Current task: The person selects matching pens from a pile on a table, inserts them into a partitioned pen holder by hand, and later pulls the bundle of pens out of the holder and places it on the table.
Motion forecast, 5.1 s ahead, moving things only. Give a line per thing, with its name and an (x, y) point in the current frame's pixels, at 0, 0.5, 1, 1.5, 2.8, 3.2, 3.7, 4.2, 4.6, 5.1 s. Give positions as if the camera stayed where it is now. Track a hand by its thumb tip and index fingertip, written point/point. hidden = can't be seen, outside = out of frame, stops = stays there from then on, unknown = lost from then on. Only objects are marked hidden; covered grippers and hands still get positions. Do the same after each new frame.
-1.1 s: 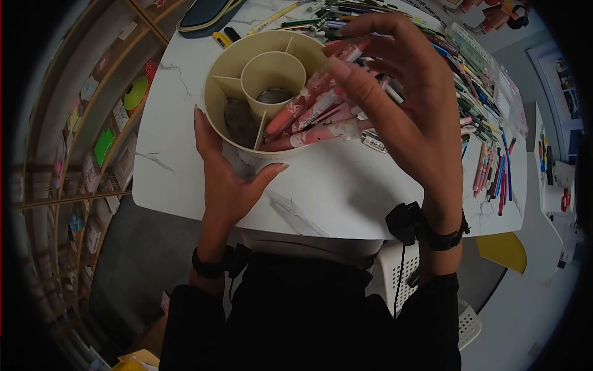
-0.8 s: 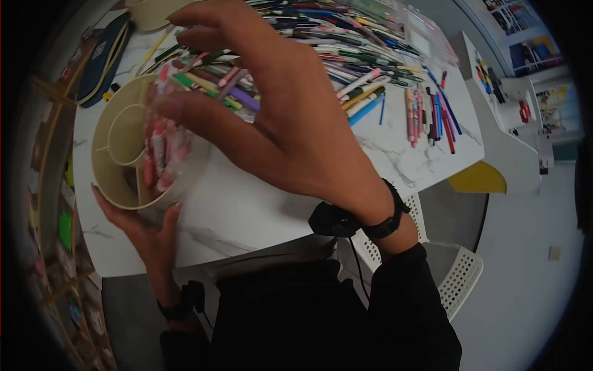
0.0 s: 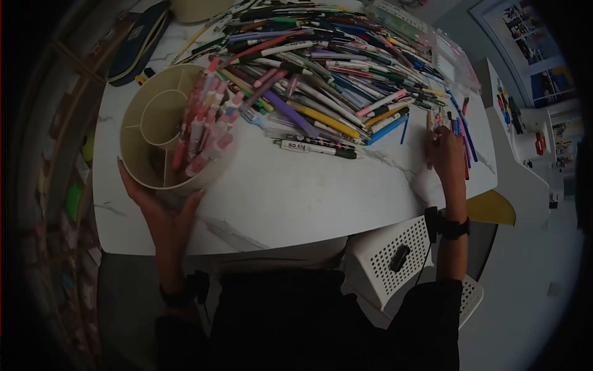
pink and yellow patterned pen: (430, 134) (421, 148) (467, 131) (289, 116) (191, 135) stops
left hand: (198, 191)/(124, 161) (202, 192)/(121, 161) (203, 195)/(129, 158) (203, 195)/(124, 158) (203, 194)/(123, 160) (184, 185)/(124, 160) (181, 182)/(130, 154) (193, 183)/(122, 157) (194, 184)/(122, 157) (197, 186)/(127, 156)
right hand: (432, 140)/(433, 134) (420, 157)/(425, 139) (461, 141)/(457, 109) (241, 125)/outside (300, 134)/(345, 71) (424, 156)/(431, 150) (411, 158)/(410, 157) (412, 157)/(413, 154) (412, 156)/(417, 150) (192, 198)/(258, 82)

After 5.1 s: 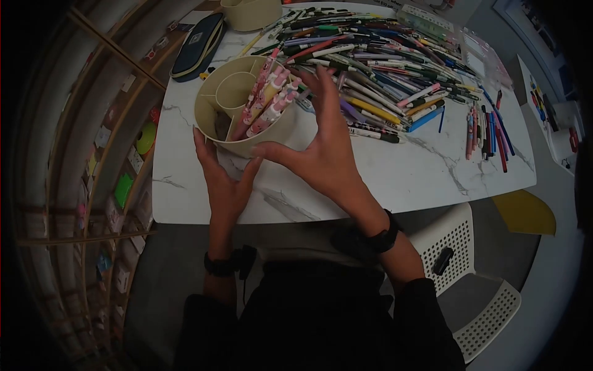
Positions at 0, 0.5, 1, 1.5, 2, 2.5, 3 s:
pink and yellow patterned pen: (259, 105) (223, 97) hidden hidden hidden hidden hidden
bundle of pink patterned pens: (264, 104) (230, 101) (219, 110) (207, 89) (154, 68) (472, 127) (456, 135)
left hand: (259, 158)/(198, 127) (254, 162)/(212, 127) (258, 165)/(214, 129) (256, 162)/(215, 133) (247, 159)/(198, 142) stops
right hand: (259, 151)/(314, 65) (212, 114)/(222, 72) (211, 115)/(215, 96) (204, 93)/(221, 82) (159, 81)/(176, 71) (468, 97)/(468, 97) (450, 107)/(462, 97)

